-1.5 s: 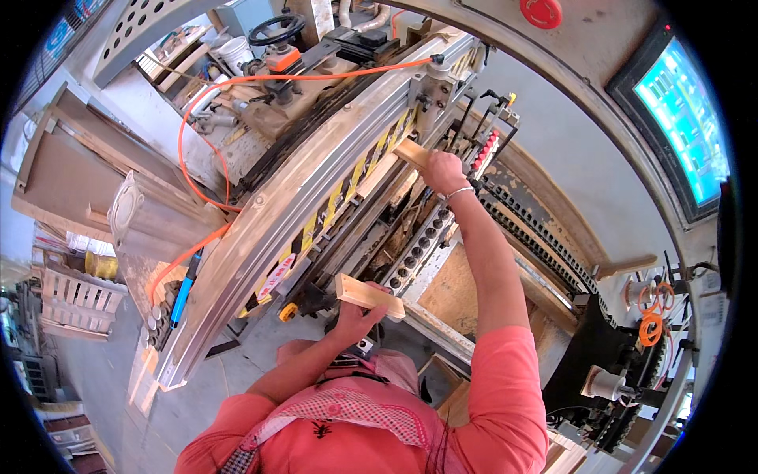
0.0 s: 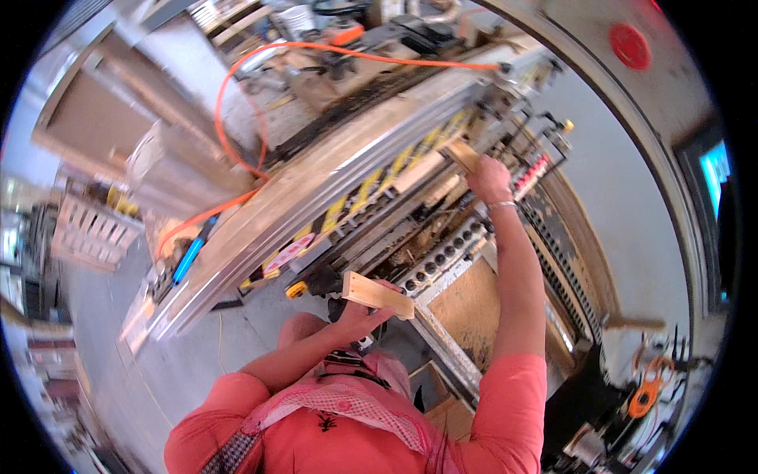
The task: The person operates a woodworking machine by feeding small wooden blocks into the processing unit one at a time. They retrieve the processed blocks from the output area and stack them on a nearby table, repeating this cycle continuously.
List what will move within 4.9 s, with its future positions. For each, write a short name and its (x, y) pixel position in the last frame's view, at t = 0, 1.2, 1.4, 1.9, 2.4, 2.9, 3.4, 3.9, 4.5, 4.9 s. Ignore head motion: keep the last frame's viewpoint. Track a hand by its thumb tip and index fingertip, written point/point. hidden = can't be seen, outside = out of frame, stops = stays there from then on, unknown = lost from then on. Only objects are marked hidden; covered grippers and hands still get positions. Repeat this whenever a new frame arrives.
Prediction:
small wooden block: (378, 295) (182, 261) (190, 255) (187, 256) (186, 258) (187, 256) hidden hidden hidden hidden
small wooden block: (467, 158) (467, 182) (467, 182) (467, 182) (467, 182) (467, 182) (467, 182) (467, 182) (467, 182) (461, 155)
small wooden block: hidden hidden hidden hidden hidden hidden hidden outside (504, 217) (472, 164)
left hand: (394, 310)/(395, 292) (174, 261)/(180, 260) (183, 256)/(188, 256) (187, 269)/(190, 268) (202, 287)/(194, 283) (202, 285)/(195, 284) (257, 316)/(257, 311) (278, 317)/(281, 308) (331, 322)/(334, 311) (351, 319)/(352, 311)
right hand: (468, 174)/(479, 171) (462, 251)/(470, 239) (462, 291)/(468, 287) (441, 317)/(446, 308) (447, 326)/(454, 317) (455, 348)/(461, 342) (510, 451)/(519, 457) outside (504, 244)/(523, 241) (472, 178)/(485, 172)

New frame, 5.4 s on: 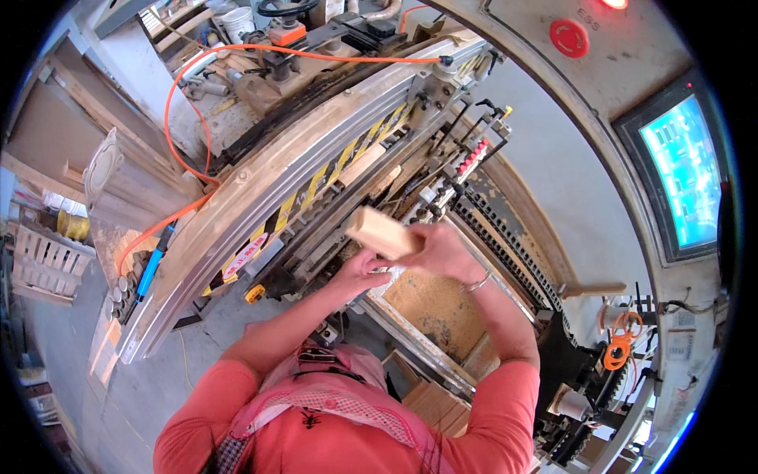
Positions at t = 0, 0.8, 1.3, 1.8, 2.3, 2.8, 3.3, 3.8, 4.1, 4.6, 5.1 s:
small wooden block: (379, 239) (343, 287) (342, 287) (343, 284) (341, 285) (341, 283) (342, 285) (340, 281) (342, 278) (347, 285) (348, 282)
small wooden block: (388, 232) (411, 152) (411, 151) (413, 151) (408, 150) (408, 149) (408, 149) (410, 150) (411, 150) (417, 152) (418, 153)
left hand: (387, 272)/(388, 249) (360, 300)/(357, 282) (358, 300)/(356, 281) (359, 298)/(357, 279) (356, 299)/(355, 281) (356, 298)/(355, 280) (356, 299)/(355, 277) (350, 288)/(355, 275) (346, 280)/(353, 277) (361, 298)/(359, 290) (362, 294)/(362, 285)
right hand: (406, 259)/(413, 240) (415, 171)/(430, 159) (413, 168)/(429, 162) (417, 167)/(432, 162) (414, 165)/(425, 160) (414, 166)/(426, 159) (410, 165)/(423, 157) (416, 162)/(423, 157) (415, 163)/(426, 155) stops

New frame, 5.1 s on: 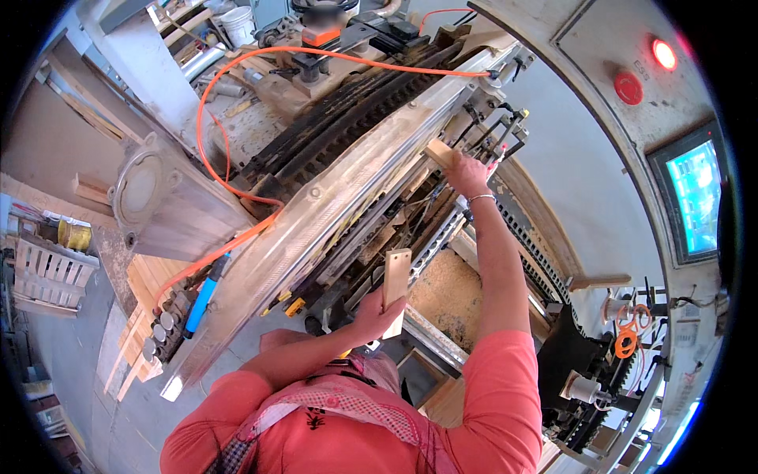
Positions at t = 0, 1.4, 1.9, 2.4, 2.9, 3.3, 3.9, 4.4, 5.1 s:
small wooden block: (396, 292) (387, 292) (388, 292) (385, 291) (385, 292) (388, 293) (375, 305) (163, 343) (162, 282)
small wooden block: (444, 156) (442, 154) (441, 156) (436, 158) (436, 158) (437, 159) (442, 158) (448, 182) (448, 182)
left hand: (404, 300)/(401, 292) (392, 295)/(394, 298) (392, 296)/(394, 298) (391, 295)/(393, 298) (391, 297)/(393, 297) (395, 299)/(394, 297) (381, 323)/(378, 307) (163, 347)/(167, 344) (153, 282)/(156, 277)
right hand: (446, 171)/(457, 159) (440, 169)/(452, 159) (439, 170)/(452, 161) (441, 172)/(446, 167) (439, 172)/(444, 166) (443, 170)/(445, 166) (439, 171)/(452, 161) (434, 214)/(447, 201) (430, 337)/(432, 331)

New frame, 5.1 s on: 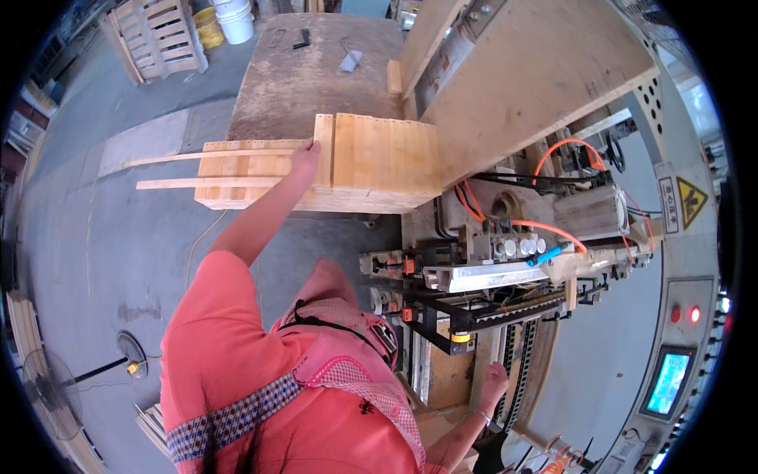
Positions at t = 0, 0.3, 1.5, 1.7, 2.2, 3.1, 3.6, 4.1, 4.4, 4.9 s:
small wooden block: (571, 294) (571, 294) (571, 294) (571, 294) (571, 294) (558, 303) (507, 320) stops
small wooden block: hidden hidden outside outside (560, 324) (558, 305) (566, 291) (561, 269) stops
left hand: (319, 142)/(319, 140) (313, 135)/(313, 133) (387, 268)/(401, 253) (396, 281)/(410, 267) (480, 326)/(487, 321) (506, 330)/(512, 314) (500, 324)/(504, 318) (492, 329)/(498, 320) stops
right hand: (490, 368)/(493, 365) (473, 380)/(476, 379) outside outside (550, 339)/(560, 340) (550, 325)/(556, 322) (556, 309)/(563, 306) (555, 282)/(562, 283) stops

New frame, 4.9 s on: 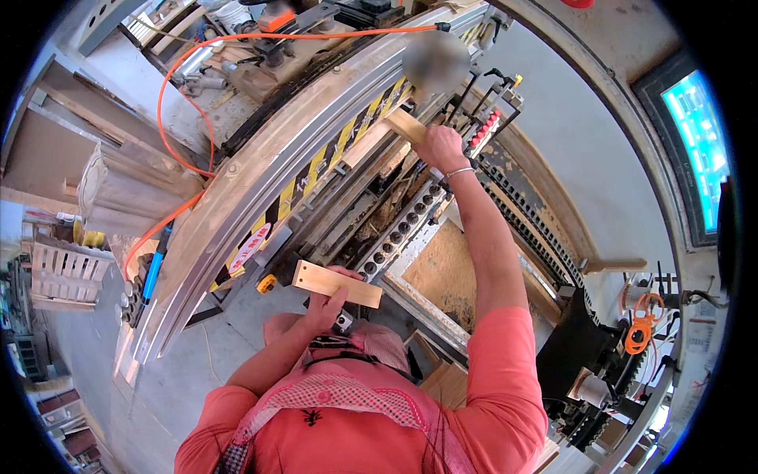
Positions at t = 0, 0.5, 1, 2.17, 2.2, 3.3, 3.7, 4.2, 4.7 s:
left hand: (346, 289)/(347, 274) (345, 289)/(346, 272) (346, 289)/(347, 272) (342, 286)/(350, 276) (342, 286)/(351, 276) (370, 289)/(370, 286) (364, 287)/(363, 283) stops

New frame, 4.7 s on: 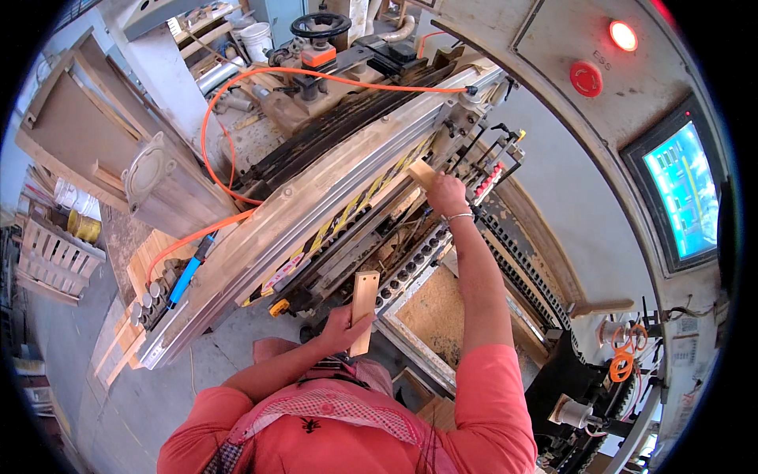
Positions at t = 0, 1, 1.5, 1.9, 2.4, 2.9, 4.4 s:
small wooden block: (362, 313) (359, 314) (357, 314) (355, 311) (246, 358) (141, 292) hidden
small wooden block: (425, 177) (430, 171) (429, 170) (430, 169) (440, 170) (438, 189) (438, 189)
left hand: (371, 319)/(369, 314) (367, 318)/(369, 314) (365, 320)/(368, 315) (360, 317)/(365, 312) (240, 359)/(241, 350) (135, 296)/(138, 291) (221, 339)/(220, 330)
right hand: (429, 193)/(439, 181) (436, 189)/(445, 181) (436, 186)/(441, 180) (434, 184)/(444, 179) (443, 180)/(453, 170) (416, 259)/(421, 239) (490, 440)/(498, 441)

